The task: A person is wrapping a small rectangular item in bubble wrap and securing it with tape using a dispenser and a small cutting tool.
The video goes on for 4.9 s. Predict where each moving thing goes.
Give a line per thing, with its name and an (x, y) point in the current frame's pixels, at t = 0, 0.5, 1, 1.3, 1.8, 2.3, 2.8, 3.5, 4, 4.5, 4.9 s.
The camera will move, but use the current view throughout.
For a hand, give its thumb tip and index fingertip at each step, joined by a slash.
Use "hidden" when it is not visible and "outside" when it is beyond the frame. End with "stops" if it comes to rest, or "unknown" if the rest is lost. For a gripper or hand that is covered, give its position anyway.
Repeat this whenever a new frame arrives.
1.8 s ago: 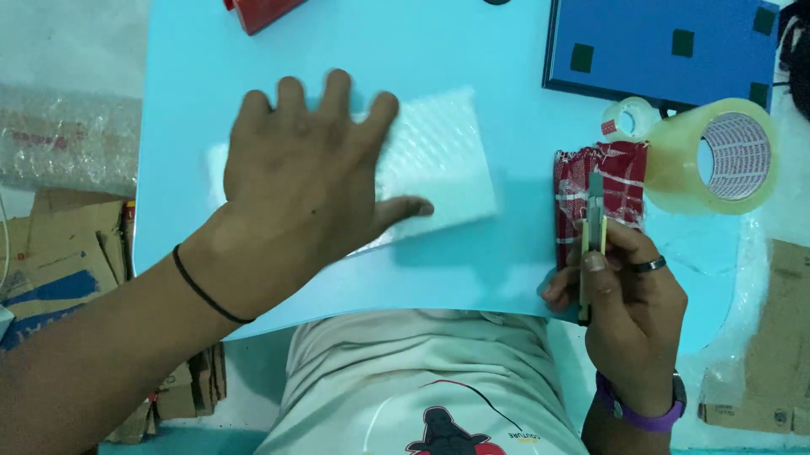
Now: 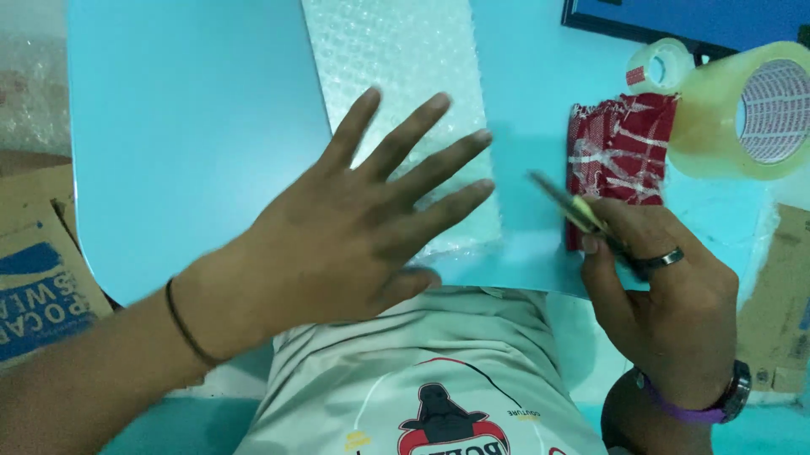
bubble-wrapped rectangular panel: (402, 116) (434, 114) (434, 114) (434, 114) (417, 139) (471, 175) (459, 199) (432, 171) (426, 176) (418, 180) (397, 172)
yellow utility knife: (585, 221) (605, 181) (618, 173) (617, 169) (619, 208) stops
right hand: (591, 247)/(596, 204) (586, 217)/(624, 167) (621, 201)/(654, 167) (560, 215)/(583, 177) (509, 223)/(538, 160) (597, 198)/(654, 151) (621, 202)/(666, 158) (570, 239)/(557, 219) (449, 220)/(479, 135) (428, 181)/(439, 100) (426, 185)/(457, 99)

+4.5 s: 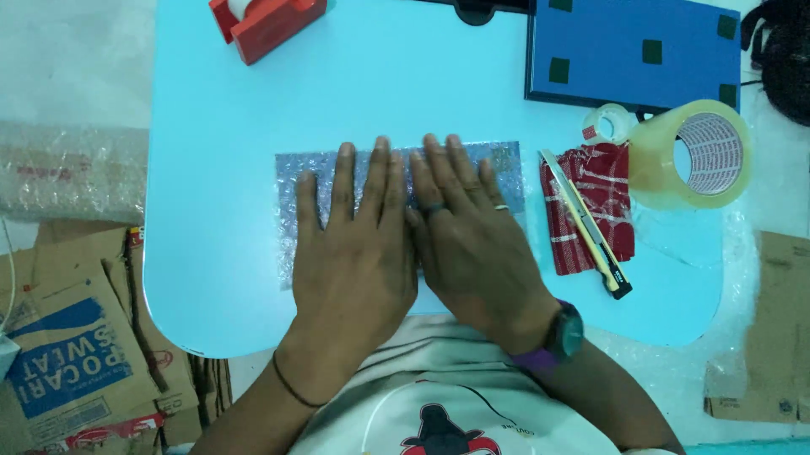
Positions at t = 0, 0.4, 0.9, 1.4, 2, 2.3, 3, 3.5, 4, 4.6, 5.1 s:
bubble-wrapped rectangular panel: (402, 215) (385, 210) (374, 215) (376, 212) (381, 211) (410, 231) (407, 232) (410, 227) (496, 93) (507, 95) (525, 113)
left hand: (410, 226)/(390, 156) (372, 220)/(336, 156) (334, 240)/(260, 192) (340, 260)/(275, 244) (288, 259)/(344, 209) (374, 300)/(434, 197) (402, 275)/(379, 154) (382, 169)/(383, 141) (411, 93)/(446, 39) (415, 38)/(479, 38) (499, 116)/(451, 62)
right hand: (416, 218)/(419, 153) (414, 221)/(434, 151) (448, 288)/(451, 252) (457, 222)/(454, 186) (461, 195)/(448, 171) (458, 195)/(429, 144) (459, 231)/(453, 168) (534, 147)/(526, 83) (593, 82)/(550, 93) (556, 87)/(545, 47) (521, 136)/(493, 114)

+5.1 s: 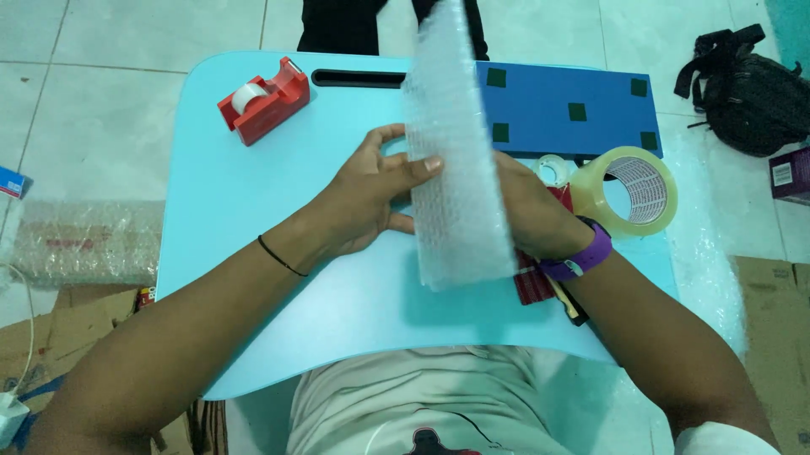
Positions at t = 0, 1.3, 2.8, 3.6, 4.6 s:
bubble-wrapped rectangular panel: (456, 152) (416, 139) (430, 104) (399, 240) (416, 136)
left hand: (436, 154)/(409, 130) (366, 99)/(370, 70) (284, 66)/(282, 104) (365, 241)/(379, 241) (359, 96)/(375, 136)
right hand: (460, 171)/(444, 163) (473, 152)/(463, 129) (597, 80)/(568, 122) (508, 123)/(491, 160) (454, 173)/(449, 151)

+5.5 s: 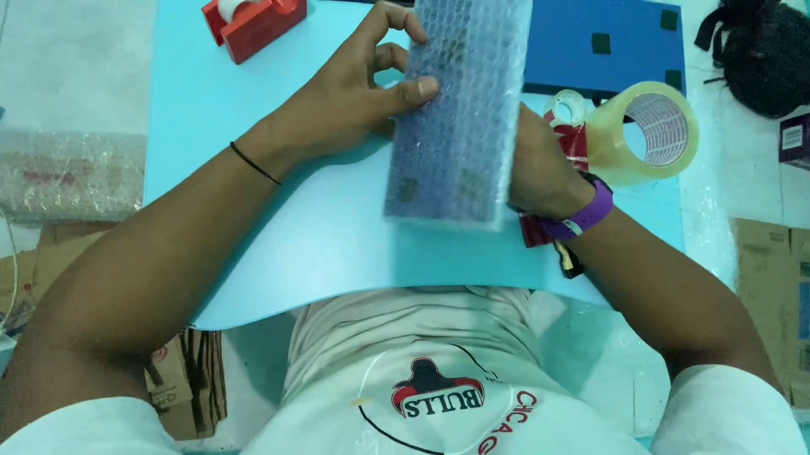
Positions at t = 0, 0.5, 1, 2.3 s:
bubble-wrapped rectangular panel: (458, 99) (433, 99) (435, 99) (412, 138)
left hand: (429, 94)/(420, 45) (371, 26)/outside (385, 54)/(406, 11) (382, 50)/(392, 45)
right hand: (486, 101)/(442, 76) (494, 79)/(454, 88) (471, 96)/(434, 104) (462, 107)/(447, 89)

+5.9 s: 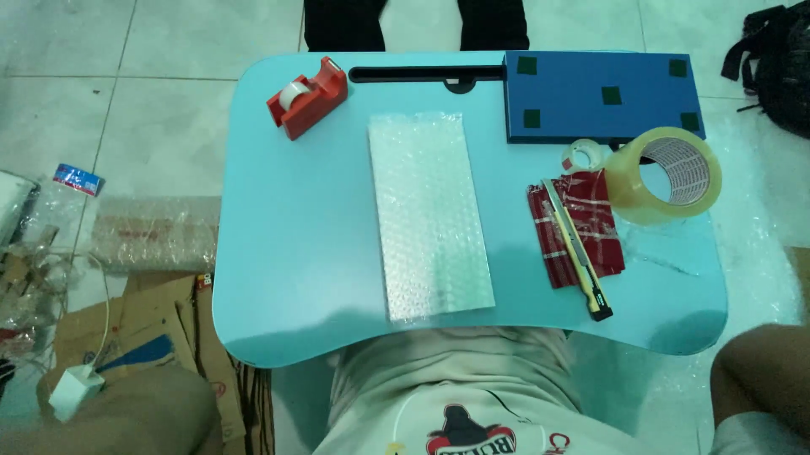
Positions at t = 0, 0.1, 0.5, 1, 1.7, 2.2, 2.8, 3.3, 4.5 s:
bubble-wrapped rectangular panel: (430, 215) (430, 215) (415, 205) (406, 210) (397, 217) (380, 219) (384, 239) (387, 249) (388, 224)
left hand: (423, 219)/(436, 195) (431, 225)/(445, 201) (428, 145)/(433, 96) (428, 154)/(435, 124) (403, 158)/(416, 142) (375, 167)/(364, 135) (373, 177)/(365, 145) (407, 187)/(392, 167) (341, 189)/(348, 166)

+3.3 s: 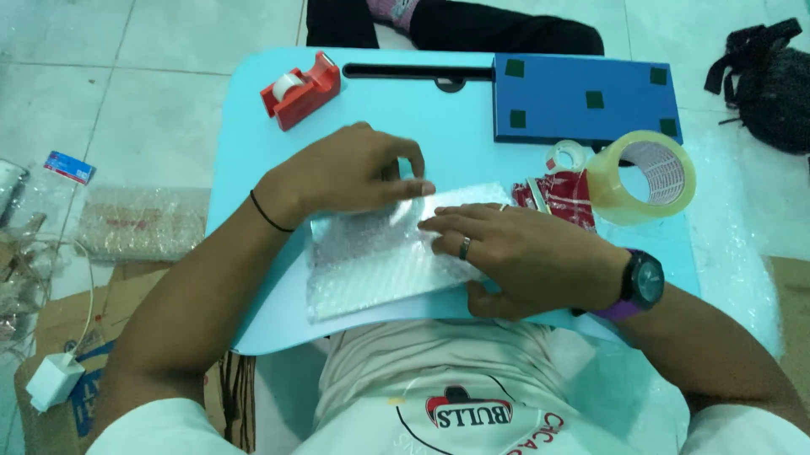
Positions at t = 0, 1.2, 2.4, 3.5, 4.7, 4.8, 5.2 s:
bubble-wrapped rectangular panel: (408, 250) (414, 224) (412, 242) (410, 232) (408, 234) (411, 240) (417, 275)
left hand: (429, 194)/(414, 177) (371, 191)/(378, 170) (409, 310)/(417, 204) (342, 209)/(346, 177) (369, 323)/(380, 251) (350, 330)/(375, 257) (338, 343)/(361, 293)
right hand: (481, 294)/(434, 243) (477, 188)/(478, 162) (451, 290)/(431, 210) (462, 185)/(462, 167) (464, 320)/(447, 260) (474, 319)/(450, 269) (497, 340)/(477, 312)

